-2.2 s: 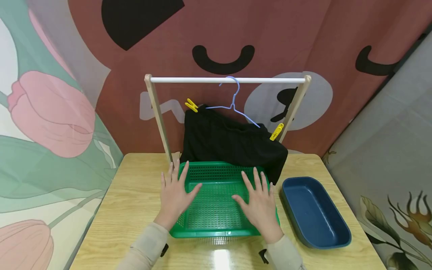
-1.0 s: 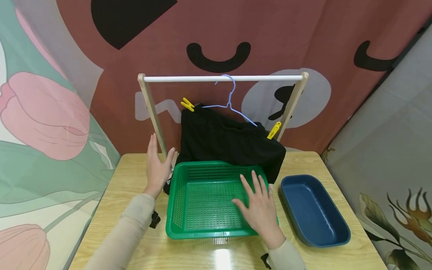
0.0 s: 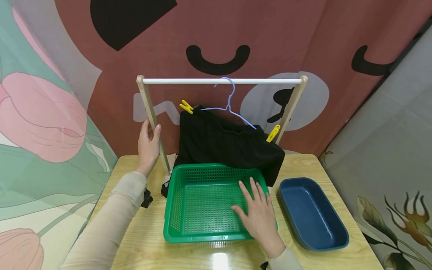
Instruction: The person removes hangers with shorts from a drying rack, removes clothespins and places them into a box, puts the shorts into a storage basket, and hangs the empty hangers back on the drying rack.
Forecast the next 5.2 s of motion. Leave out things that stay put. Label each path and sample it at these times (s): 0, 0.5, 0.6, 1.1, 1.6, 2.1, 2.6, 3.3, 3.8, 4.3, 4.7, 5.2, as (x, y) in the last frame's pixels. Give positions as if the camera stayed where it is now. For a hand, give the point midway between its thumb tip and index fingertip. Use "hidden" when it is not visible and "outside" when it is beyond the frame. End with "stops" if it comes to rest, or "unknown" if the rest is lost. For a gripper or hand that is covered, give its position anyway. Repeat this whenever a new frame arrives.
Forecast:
light blue hanger: (228, 108) (228, 108) (228, 108) (228, 108) (228, 108) (228, 108) (229, 108) (229, 107) (231, 100) (230, 101) (229, 114) (225, 136)
black shorts: (227, 146) (227, 146) (227, 146) (227, 146) (227, 146) (227, 146) (228, 145) (229, 144) (230, 142) (229, 142) (230, 149) (226, 162)
yellow clothespin: (273, 133) (273, 133) (273, 133) (273, 133) (273, 133) (273, 133) (274, 133) (277, 128) (282, 120) (286, 119) (287, 130) (281, 147)
yellow clothespin: (186, 106) (186, 106) (186, 106) (186, 106) (186, 106) (186, 106) (187, 107) (187, 110) (185, 106) (178, 110) (174, 123) (170, 149)
right hand: (237, 194) (240, 188) (241, 185) (256, 171) (277, 152) (275, 144) (274, 143) (278, 138) (283, 130) (287, 128) (288, 140) (282, 157)

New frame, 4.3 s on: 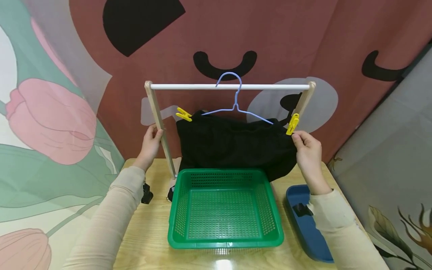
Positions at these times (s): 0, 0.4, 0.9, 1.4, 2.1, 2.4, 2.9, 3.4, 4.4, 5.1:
light blue hanger: (236, 106) (235, 119) (230, 142) (228, 153) (230, 152) (230, 152) (229, 153) (227, 155) (222, 152) (223, 154)
black shorts: (235, 147) (235, 154) (231, 167) (228, 174) (228, 174) (228, 173) (228, 174) (227, 176) stops
yellow clothespin: (293, 124) (294, 136) (287, 154) (282, 163) (283, 163) (282, 163) (282, 163) (280, 164) (275, 161) (274, 160)
yellow clothespin: (184, 115) (179, 128) (175, 153) (175, 163) (175, 161) (175, 161) (174, 163) (173, 170) (169, 169) (170, 172)
left hand: (163, 126) (163, 127) (163, 127) (160, 127) (156, 145) (167, 157) (177, 170) (177, 177) (172, 176) (172, 177)
right hand: (294, 134) (295, 146) (289, 163) (284, 172) (285, 173) (285, 173) (283, 173) (282, 173) (279, 169) (285, 152)

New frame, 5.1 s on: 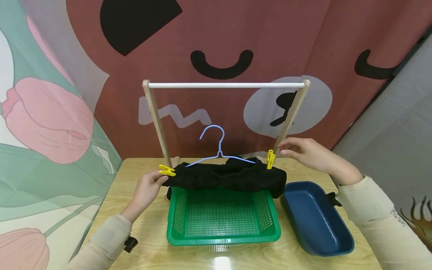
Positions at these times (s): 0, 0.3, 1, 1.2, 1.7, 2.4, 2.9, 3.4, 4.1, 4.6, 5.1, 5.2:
yellow clothespin: (271, 159) (271, 161) (271, 159) (270, 159) (271, 159) (280, 159) (289, 158) (301, 167) (313, 180) (312, 189) (311, 198) (310, 200)
right hand: (281, 151) (274, 154) (272, 161) (273, 161) (274, 162) (282, 162) (290, 161) (302, 169) (314, 181) (312, 190) (311, 200) (310, 202)

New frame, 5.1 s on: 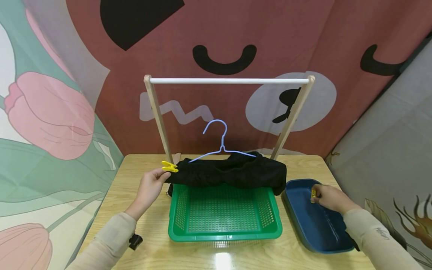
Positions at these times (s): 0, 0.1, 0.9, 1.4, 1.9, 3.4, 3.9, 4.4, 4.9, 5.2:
yellow clothespin: (314, 195) (312, 197) (308, 202) (307, 206) stops
right hand: (313, 197) (312, 199) (310, 205) (309, 204) (307, 192) (287, 163) (249, 167) (216, 172) (186, 174) (170, 175)

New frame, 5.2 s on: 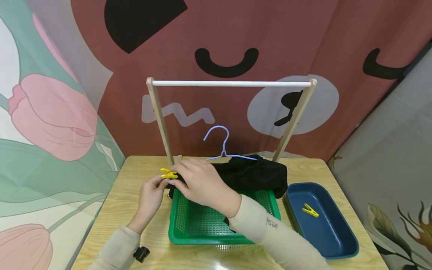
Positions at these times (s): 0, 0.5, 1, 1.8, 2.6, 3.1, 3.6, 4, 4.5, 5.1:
yellow clothespin: (169, 174) (168, 174) (166, 173) (165, 176) (171, 186) (185, 197) (202, 196) (220, 198) (237, 200) (267, 201)
right hand: (171, 177) (164, 176) (163, 174) (165, 178) (170, 189) (181, 197) (197, 197) (215, 198) (233, 201) (264, 204)

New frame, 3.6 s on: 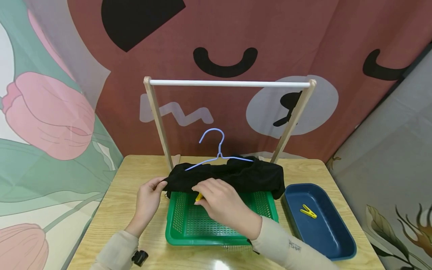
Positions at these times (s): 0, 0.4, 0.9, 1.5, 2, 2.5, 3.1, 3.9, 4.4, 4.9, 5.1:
yellow clothespin: (199, 197) (217, 199) (235, 201) (265, 203) (295, 204) (310, 216) (313, 227) (308, 224) stops
right hand: (194, 198) (212, 199) (231, 202) (262, 205) (291, 204) (308, 219) (313, 229) (313, 225) (315, 211) (308, 198) (305, 191)

